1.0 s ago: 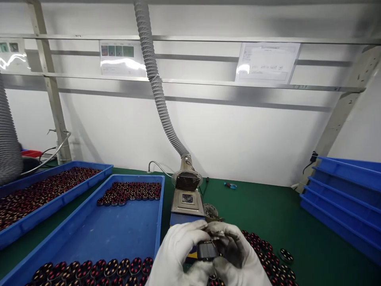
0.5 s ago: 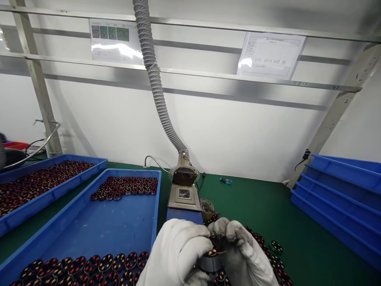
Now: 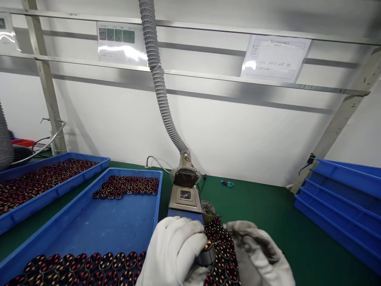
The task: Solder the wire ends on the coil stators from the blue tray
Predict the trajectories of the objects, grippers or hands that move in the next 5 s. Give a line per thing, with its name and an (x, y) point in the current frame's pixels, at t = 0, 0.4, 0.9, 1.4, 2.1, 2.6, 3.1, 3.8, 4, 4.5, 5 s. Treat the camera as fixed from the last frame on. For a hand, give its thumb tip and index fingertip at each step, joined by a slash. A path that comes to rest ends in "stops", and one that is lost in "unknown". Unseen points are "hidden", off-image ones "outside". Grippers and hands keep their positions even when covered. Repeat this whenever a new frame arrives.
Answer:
black coil stator with copper windings: (207, 254) (203, 238) (196, 246) (201, 243) (199, 245) (194, 242) (202, 242) (205, 244) (203, 246) (201, 249) (201, 252)
left hand: (210, 261)/(207, 240) (205, 250)/(209, 235) (190, 240)/(200, 241) (202, 268)/(205, 230) (181, 231)/(189, 230) (187, 242)/(194, 229) (200, 264)/(200, 225) (211, 268)/(206, 231) (201, 250)/(201, 241) (179, 255)/(196, 244) (181, 252)/(196, 247)
right hand: (239, 244)/(237, 229) (208, 238)/(198, 221) (202, 241)/(197, 224) (205, 238)/(199, 225) (203, 243)/(193, 228) (197, 240)/(195, 225) (209, 239)/(201, 223) (212, 234)/(196, 222) (207, 240)/(194, 229) (209, 245)/(197, 228) (213, 252)/(197, 227)

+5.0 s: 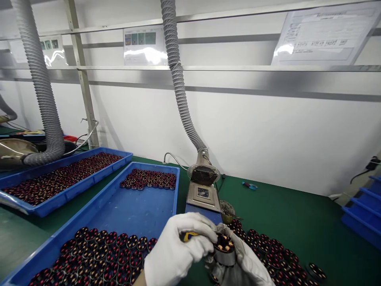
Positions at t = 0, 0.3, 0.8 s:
black coil stator with copper windings: (224, 249) (221, 244) (221, 242)
left hand: (203, 245)/(220, 244) (206, 242)/(212, 219) (202, 231)/(210, 223)
right hand: (238, 252)/(219, 225) (232, 245)/(217, 223) (230, 244)/(218, 224)

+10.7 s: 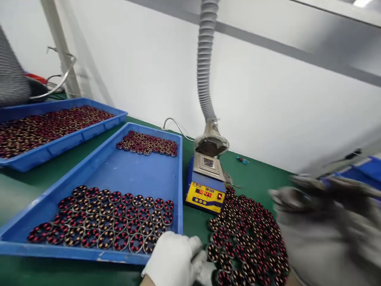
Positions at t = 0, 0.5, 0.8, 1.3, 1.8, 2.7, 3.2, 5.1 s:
black coil stator with copper windings: hidden (213, 256) (277, 228) (306, 239) (307, 246) (293, 226) (279, 222) (279, 225)
left hand: (197, 250)/(194, 254) (211, 262)/(212, 252) (274, 239)/(274, 228) (328, 258)/(311, 221) (333, 258)/(304, 225) (288, 234)/(283, 214) (296, 222)/(287, 222) (253, 224)/(285, 225)

